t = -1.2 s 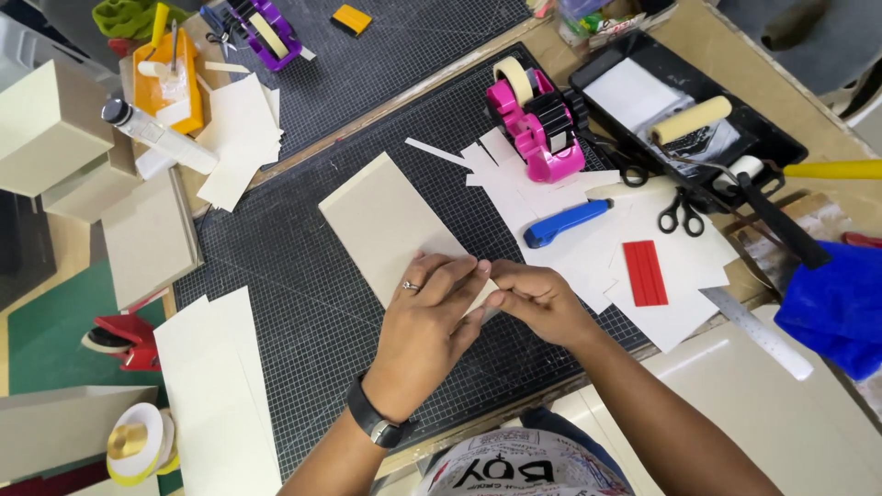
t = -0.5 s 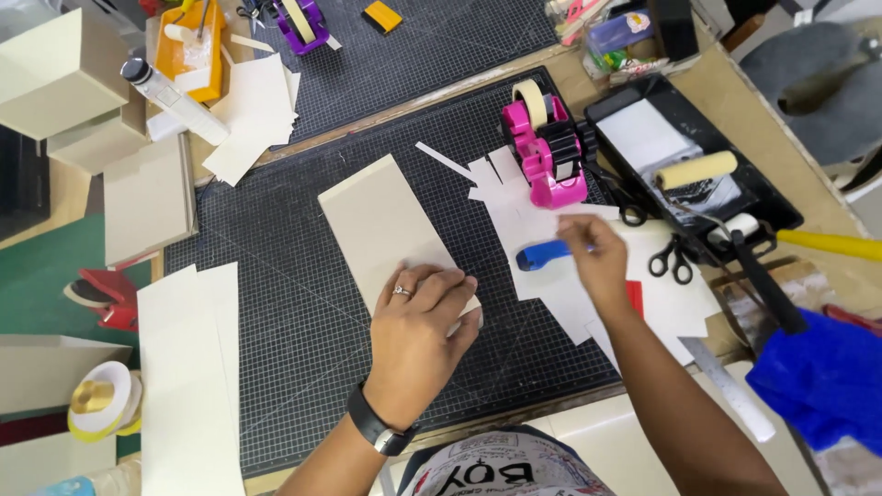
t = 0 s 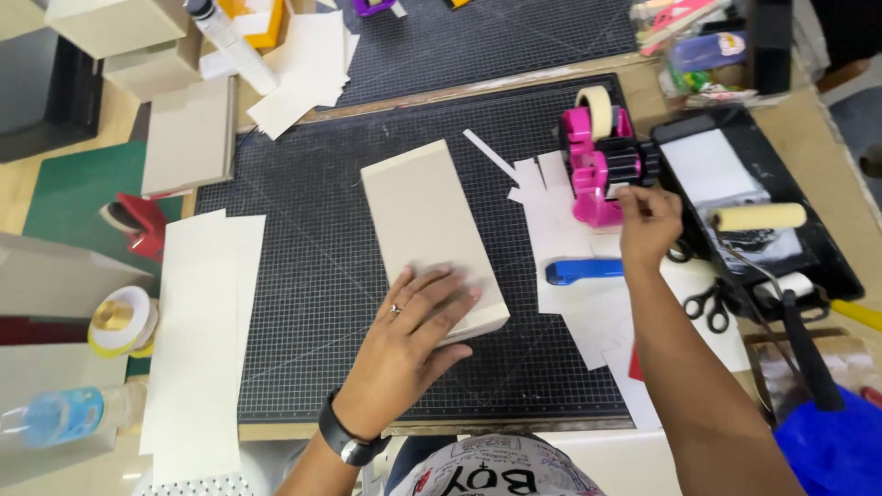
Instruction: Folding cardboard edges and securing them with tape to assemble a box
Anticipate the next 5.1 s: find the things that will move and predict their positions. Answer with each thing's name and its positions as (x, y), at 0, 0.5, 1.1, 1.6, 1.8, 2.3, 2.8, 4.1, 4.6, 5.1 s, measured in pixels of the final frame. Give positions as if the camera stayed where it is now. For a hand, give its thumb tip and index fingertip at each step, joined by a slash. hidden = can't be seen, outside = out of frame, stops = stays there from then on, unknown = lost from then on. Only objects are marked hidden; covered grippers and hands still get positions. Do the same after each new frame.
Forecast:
gray cardboard box: (431, 237) (423, 242) (413, 245) (411, 248) (414, 250) (416, 251) (420, 248) (429, 242) (430, 250) (430, 251)
red plastic squeegee: (635, 362) (635, 362) (635, 362) (635, 362) (635, 362) (635, 362) (635, 362) (635, 362) (635, 362) (649, 332)
piece of masking tape: (622, 192) (571, 319) (464, 342) (457, 342) (459, 343) (462, 343) (457, 342) (469, 338) hidden hidden
left hand: (469, 344)/(474, 292) (429, 335)/(448, 305) (428, 314)/(444, 302) (431, 325)/(440, 309) (434, 329)/(441, 311) (439, 330)/(442, 314) (463, 328)/(445, 311) (463, 344)/(458, 319) (468, 354)/(466, 324) (481, 335)/(465, 319)
right hand: (624, 188)/(630, 185) (591, 312)/(584, 315) (477, 381)/(470, 355) (470, 380)/(466, 352) (472, 380)/(466, 353) (475, 379)/(469, 350) (477, 376)/(469, 350) (473, 337)/(466, 337) (523, 371)/(534, 371) (623, 336)/(662, 335)

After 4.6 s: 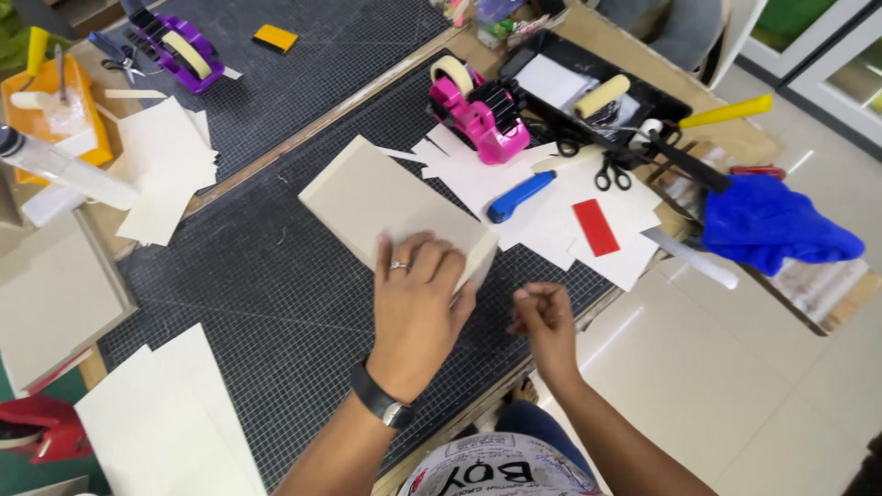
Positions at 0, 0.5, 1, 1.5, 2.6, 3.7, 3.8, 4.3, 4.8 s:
gray cardboard box: (397, 220) (398, 219) (389, 226) (384, 227) (311, 310) (338, 272) (342, 268) (331, 278) (330, 274)
red plastic squeegee: (595, 227) (586, 218) (519, 219) (438, 275) (556, 308) (368, 375) (396, 341) (388, 341) (443, 274)
left hand: (480, 287)/(464, 263) (481, 265)/(462, 257) (463, 300)/(434, 233) (456, 304)/(430, 236) (348, 389)/(346, 368) (429, 345)/(433, 342) (430, 344)/(432, 341) (418, 342)/(422, 343) (412, 351)/(412, 365)
right hand: (522, 291)/(529, 288) (570, 233)/(595, 215) (530, 233)/(534, 185) (459, 286)/(453, 247) (554, 296)/(560, 282) (398, 383)/(372, 340) (406, 360)/(395, 316) (418, 339)/(413, 304) (457, 297)/(456, 253)

